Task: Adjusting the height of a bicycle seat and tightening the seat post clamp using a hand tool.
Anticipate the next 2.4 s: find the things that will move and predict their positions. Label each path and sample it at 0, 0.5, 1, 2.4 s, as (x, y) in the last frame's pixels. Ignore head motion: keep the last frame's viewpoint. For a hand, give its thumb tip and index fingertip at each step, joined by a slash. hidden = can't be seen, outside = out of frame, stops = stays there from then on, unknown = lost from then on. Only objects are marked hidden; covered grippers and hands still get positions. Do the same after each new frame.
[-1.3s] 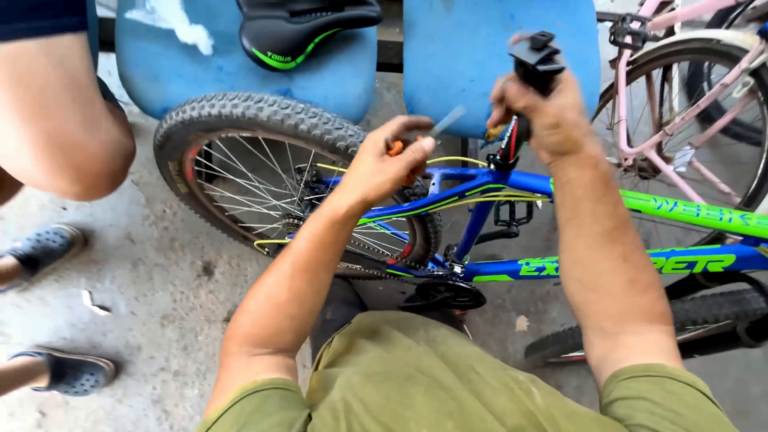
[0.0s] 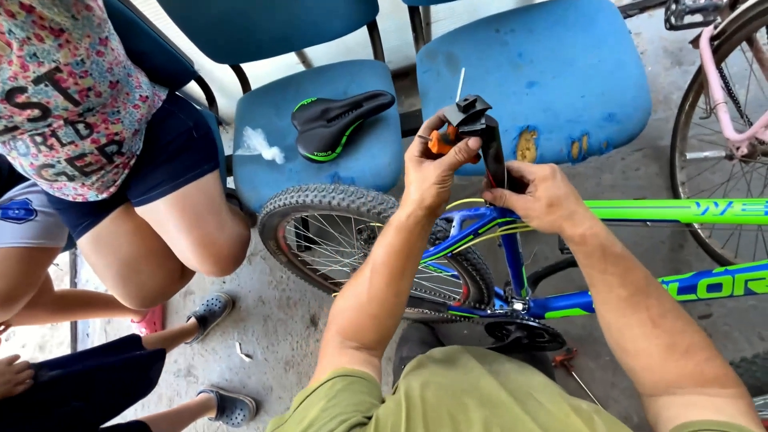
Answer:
black bicycle seat post: (490, 144) (499, 143) (478, 149) (416, 151)
orange-handled hand tool: (445, 134) (444, 142) (395, 159) hidden
left hand: (481, 144)/(459, 115) (465, 152)/(453, 132) (416, 164)/(413, 147) (441, 145)/(452, 133)
right hand: (479, 192)/(485, 182) (485, 194)/(491, 182) (486, 195)/(489, 177) (631, 305)/(646, 264)

